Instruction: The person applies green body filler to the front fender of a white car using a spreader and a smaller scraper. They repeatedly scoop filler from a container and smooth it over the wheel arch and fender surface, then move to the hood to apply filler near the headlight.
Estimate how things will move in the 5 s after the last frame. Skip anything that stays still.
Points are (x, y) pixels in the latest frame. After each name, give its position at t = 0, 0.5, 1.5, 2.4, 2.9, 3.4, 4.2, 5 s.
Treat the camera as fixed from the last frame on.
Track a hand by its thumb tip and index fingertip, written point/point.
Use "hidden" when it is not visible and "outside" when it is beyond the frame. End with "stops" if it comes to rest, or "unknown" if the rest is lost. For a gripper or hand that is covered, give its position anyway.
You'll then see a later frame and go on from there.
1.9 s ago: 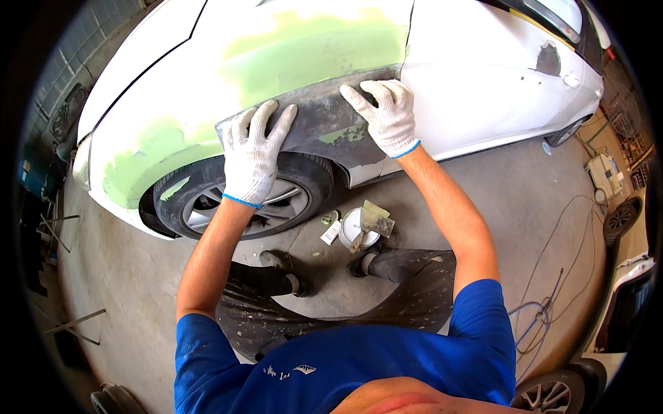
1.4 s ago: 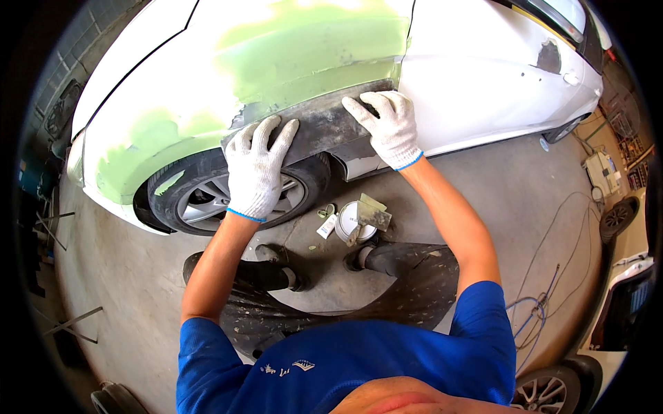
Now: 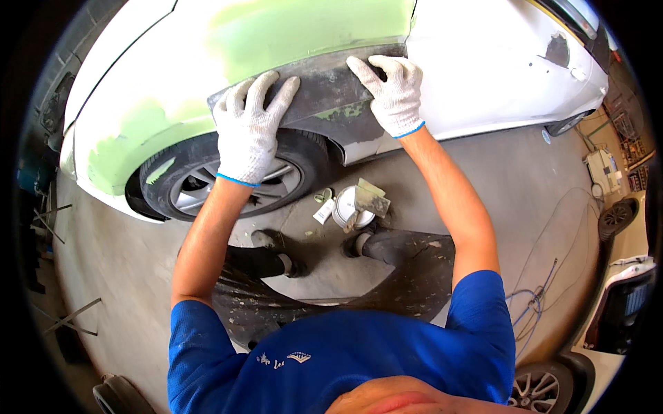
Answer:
long dark metal filler spreader: (315, 82) (327, 125) (315, 86) (314, 79) (303, 105) (316, 133) (331, 155) (314, 80)
left hand: (262, 121)/(296, 80) (298, 154)/(316, 125) (260, 130)/(299, 90) (257, 119)/(295, 80) (259, 121)/(302, 90) (290, 158)/(316, 132) (297, 186)/(319, 162) (258, 117)/(300, 82)
right hand: (365, 75)/(350, 61) (364, 115)/(366, 105) (376, 81)/(353, 65) (375, 73)/(349, 57) (353, 74)/(354, 66) (355, 115)/(363, 108) (372, 149)/(358, 138) (361, 66)/(354, 55)

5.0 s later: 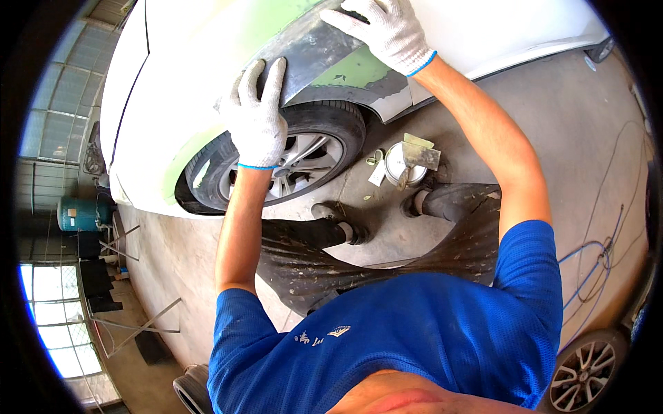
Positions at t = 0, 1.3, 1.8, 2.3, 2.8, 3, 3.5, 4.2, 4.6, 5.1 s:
long dark metal filler spreader: (297, 54) (324, 93) (360, 121) (384, 159) (260, 235) (237, 248) (242, 251) (241, 251) (240, 246) (239, 245)
small rectangular metal scraper: (421, 156) (421, 156) (421, 156) (421, 156) (421, 156) (421, 156) (421, 156) (413, 154) (417, 137) (418, 77)
left hand: (262, 104)/(284, 61) (306, 129)/(318, 99) (339, 149)/(351, 128) (373, 183)/(370, 161) (264, 231)/(275, 223) (235, 256)/(247, 250) (237, 259)/(245, 253) (238, 256)/(248, 261) (236, 252)/(249, 253) (237, 248)/(248, 247)
right hand: (339, 24)/(323, 16) (365, 63)/(357, 53) (386, 110)/(380, 104) (404, 143)/(402, 140) (380, 163)/(364, 153) (434, 153)/(427, 145) (439, 169)/(444, 154) (428, 157)/(424, 150) (436, 143)/(434, 138) (439, 75)/(433, 64)

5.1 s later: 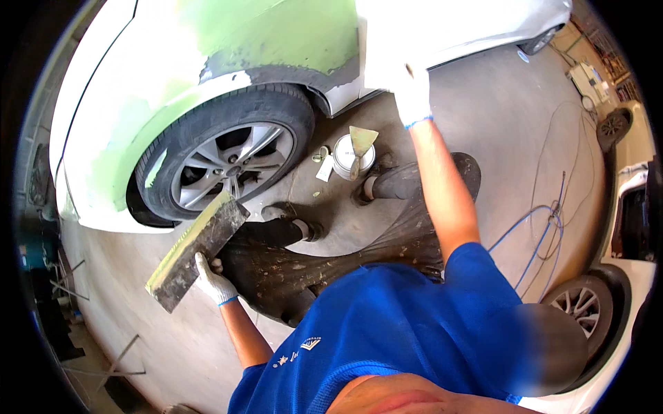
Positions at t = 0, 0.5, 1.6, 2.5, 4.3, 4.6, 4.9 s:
long dark metal filler spreader: (197, 249) (197, 249) (197, 249) (197, 251) (231, 206) (220, 206) (197, 240)
small rectangular metal scraper: (381, 57) outside outside outside (375, 115) (377, 69) (384, 13)
left hand: (196, 253)/(207, 251) (197, 250)/(205, 248) (199, 252)/(207, 251) (200, 252)/(207, 251) (236, 218)/(241, 217) (231, 217)/(228, 209) (204, 244)/(206, 241)
right hand: (395, 59)/(388, 52) outside outside outside (397, 108)/(391, 93) (393, 56)/(395, 46) outside

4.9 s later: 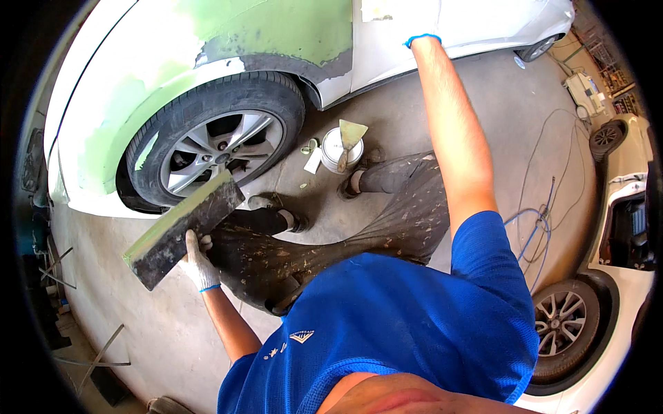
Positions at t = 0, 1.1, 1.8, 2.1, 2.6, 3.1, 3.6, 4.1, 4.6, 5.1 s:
long dark metal filler spreader: (183, 226) (190, 228) (190, 229) (191, 229) (191, 228) (190, 228) (201, 211) (233, 159) (250, 153) (248, 168)
small rectangular metal scraper: (378, 8) (367, 22) (359, 28) (358, 32) (362, 41) (362, 51) (365, 109) (345, 128) (350, 122) (336, 137)
left hand: (190, 230)/(192, 228) (195, 230)/(197, 229) (196, 231)/(198, 231) (196, 231)/(197, 231) (196, 230)/(197, 229) (196, 230)/(197, 230) (207, 216)/(205, 210) (238, 178)/(222, 161) (251, 172)/(238, 160) (275, 175)/(270, 171)
right hand: outside (373, 2)/outside (364, 16)/(370, 10) (365, 23)/(370, 16) (365, 36)/(370, 30) (366, 64)/(370, 59) (373, 108)/(372, 98) (357, 129)/(355, 114) (359, 127)/(356, 115) (351, 138)/(347, 125)

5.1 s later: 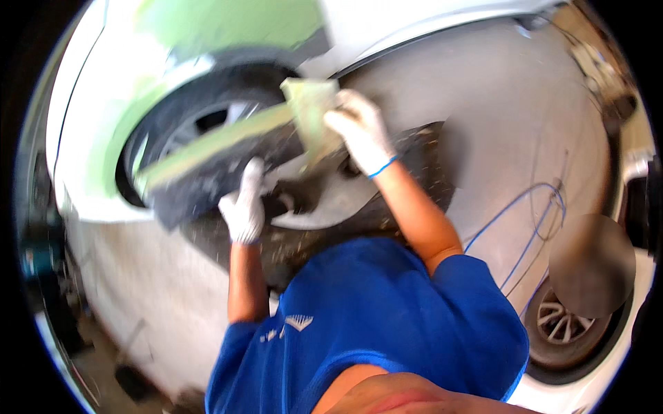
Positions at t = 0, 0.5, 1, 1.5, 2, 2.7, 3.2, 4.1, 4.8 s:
long dark metal filler spreader: (228, 160) (200, 210) (250, 210) (199, 203) (193, 208) (220, 197) (262, 157) (283, 135) (264, 134)
small rectangular metal scraper: (314, 118) (293, 141) (280, 145) (340, 169) (324, 129) (341, 144) (346, 77) (393, 99) (390, 98)
left hand: (255, 164)/(251, 161) (292, 193)/(287, 185) (319, 207)/(311, 184) (277, 193)/(277, 192) (261, 187)/(261, 185) (278, 195)/(278, 192) (271, 174)/(269, 169) (280, 165)/(277, 167) (319, 148)/(316, 159)
right hand: (330, 117)/(325, 104) (304, 134)/(297, 119) (291, 136)/(283, 122) (344, 162)/(330, 158) (332, 126)/(320, 113) (335, 133)/(327, 132) (344, 67)/(329, 58) (401, 94)/(395, 89) (398, 94)/(390, 88)

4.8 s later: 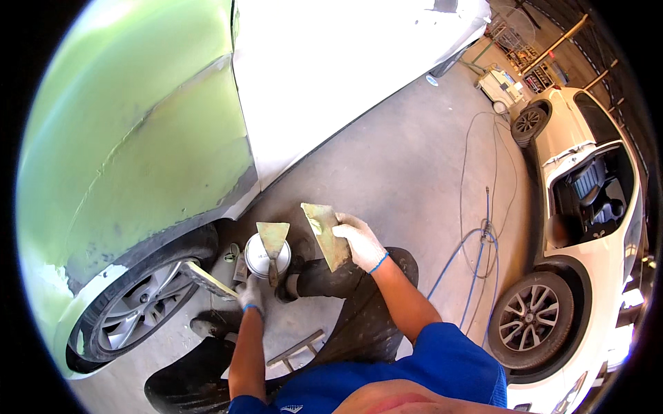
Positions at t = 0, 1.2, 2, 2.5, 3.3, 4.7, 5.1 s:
small rectangular metal scraper: (327, 235) (338, 311) (276, 309) (251, 328) (271, 323) (309, 302) (321, 301)
triangular putty knife with handle: (272, 242) (264, 279) (194, 292) (235, 307) (228, 310) (342, 326) (348, 325)
left hand: (249, 272)/(247, 279) (292, 345)/(282, 330) (247, 353)/(249, 365) (274, 351)/(270, 352) (265, 356)/(262, 354) (339, 376)/(325, 355) (347, 379)/(336, 359)
right hand: (336, 230)/(325, 220) (364, 320)/(352, 300) (305, 312)/(291, 285) (304, 329)/(283, 311) (299, 334)/(281, 318) (315, 314)/(276, 309) (327, 312)/(288, 306)

